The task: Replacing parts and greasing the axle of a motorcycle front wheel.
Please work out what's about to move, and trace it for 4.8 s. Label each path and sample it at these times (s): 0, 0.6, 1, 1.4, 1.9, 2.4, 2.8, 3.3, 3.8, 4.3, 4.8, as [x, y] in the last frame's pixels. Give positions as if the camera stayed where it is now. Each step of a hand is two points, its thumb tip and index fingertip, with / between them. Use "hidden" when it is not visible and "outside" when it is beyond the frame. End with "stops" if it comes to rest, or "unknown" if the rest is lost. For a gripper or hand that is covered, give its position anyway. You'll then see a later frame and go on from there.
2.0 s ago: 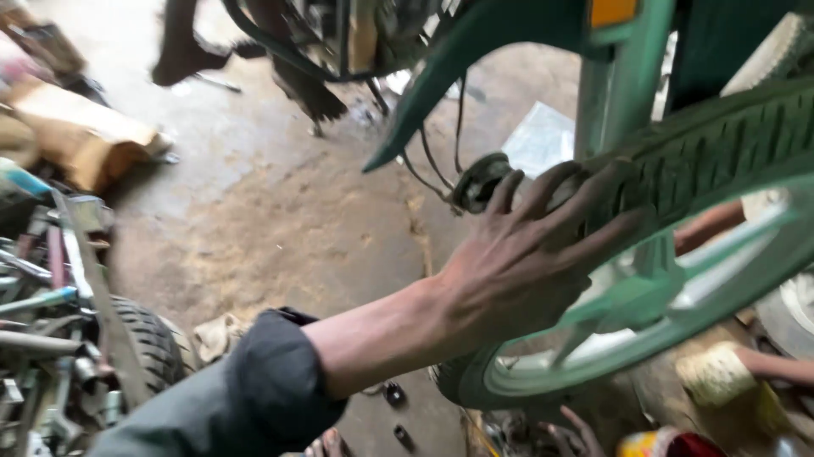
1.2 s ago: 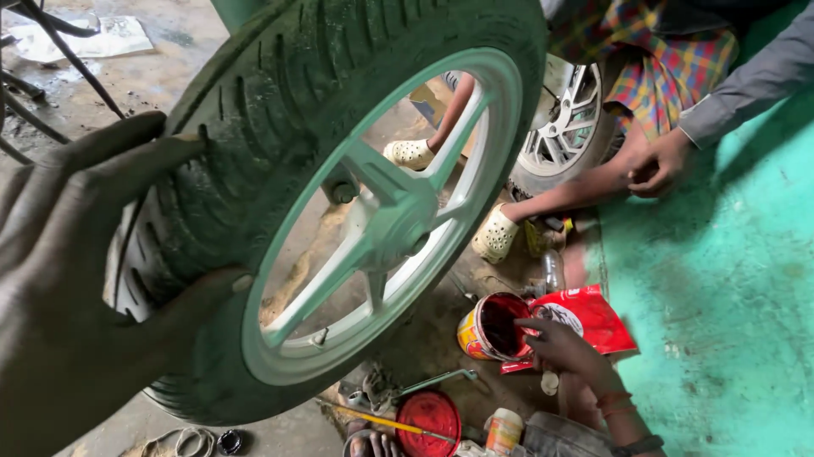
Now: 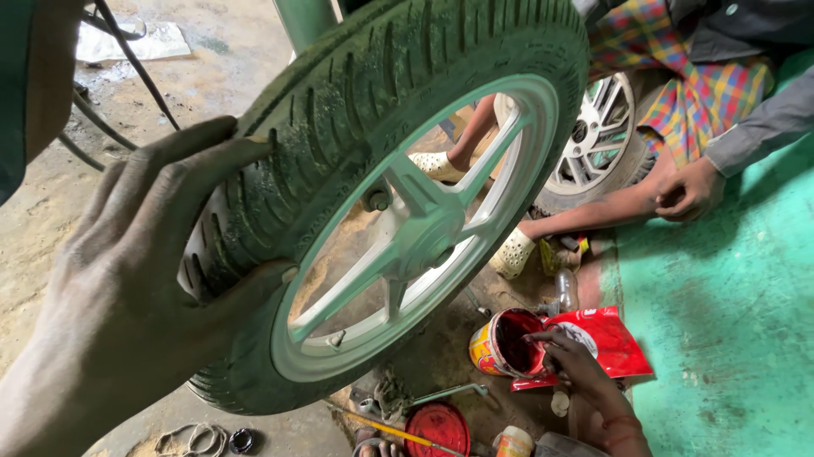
motorcycle wheel with black tyre and silver five-spoke rim: [413, 226] [419, 235] [426, 233] [421, 233] [415, 235] [424, 241] stops
left hand: [273, 277]/[242, 142] [290, 287]/[249, 150] [290, 285]/[251, 149] [289, 283]/[250, 148] [282, 283]/[246, 150] [283, 288]/[242, 155] [286, 289]/[246, 157] stops
right hand: [546, 347]/[528, 340] [476, 320]/[472, 286] [446, 299]/[452, 263] [433, 303]/[454, 265] [456, 309]/[444, 265] [421, 316]/[441, 270] [420, 304]/[436, 267] [479, 304]/[459, 276] [415, 316]/[448, 273] [425, 314]/[454, 270] [420, 338]/[443, 285]

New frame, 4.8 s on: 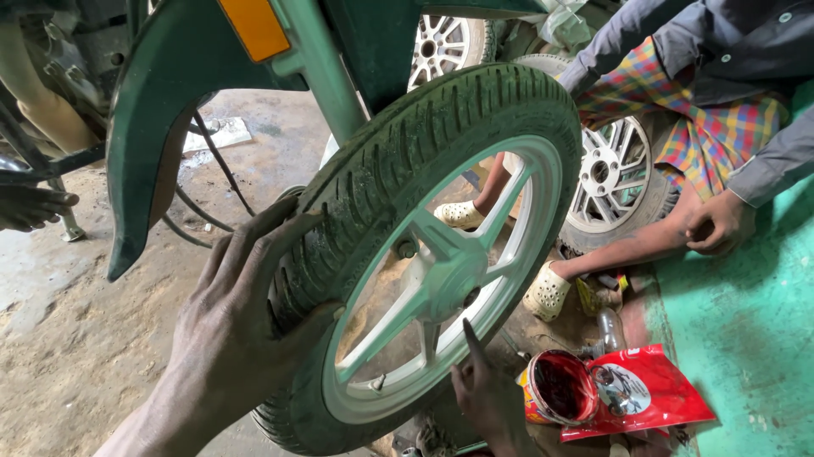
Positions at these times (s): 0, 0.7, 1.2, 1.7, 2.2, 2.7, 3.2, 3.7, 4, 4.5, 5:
motorcycle wheel with black tyre and silver five-spoke rim: [436, 270] [463, 272] [470, 276] [465, 271] [467, 270] [465, 267] [464, 269] [456, 269] [446, 262] [457, 269] [472, 273]
left hand: [330, 313]/[302, 209] [315, 314]/[299, 214] [308, 315]/[287, 216] [311, 306]/[288, 213] [298, 306]/[275, 211] [296, 308]/[275, 213] [296, 309]/[274, 211] [284, 304]/[260, 205] [280, 305]/[265, 209] [281, 312]/[265, 220] [306, 312]/[280, 216]
right hand: [454, 367]/[472, 315] [471, 347]/[479, 312] [472, 351]/[466, 319] [480, 338]/[462, 319] [468, 337]/[471, 313] [443, 336]/[476, 303] [444, 349]/[484, 308] [447, 355]/[481, 311] [448, 358]/[471, 311] [500, 345]/[483, 312] [465, 360]/[471, 318]

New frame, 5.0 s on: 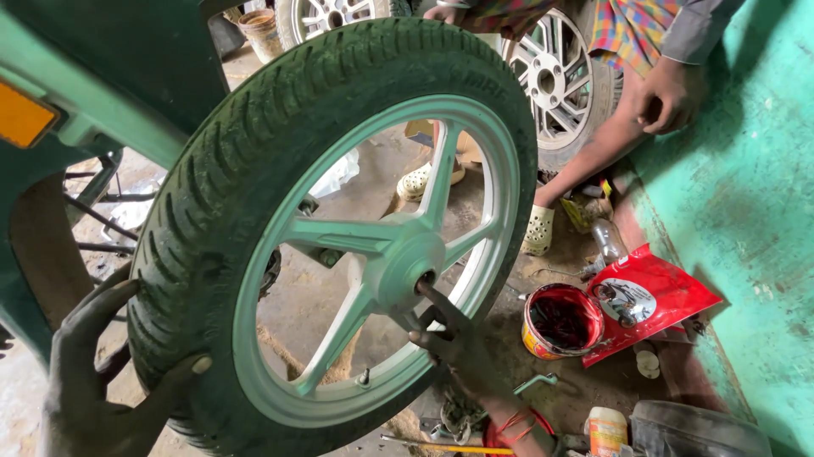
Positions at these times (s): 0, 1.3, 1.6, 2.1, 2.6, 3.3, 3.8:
motorcycle wheel with black tyre and silver five-spoke rim: [378, 253] [373, 261] [377, 261] [376, 261] [377, 259] [374, 257] [363, 267]
right hand: [418, 335]/[422, 287] [431, 323]/[430, 282] [430, 322]/[434, 278] [422, 316]/[432, 273] [422, 319]/[425, 285] [429, 323]/[426, 283] [443, 319]/[430, 291]

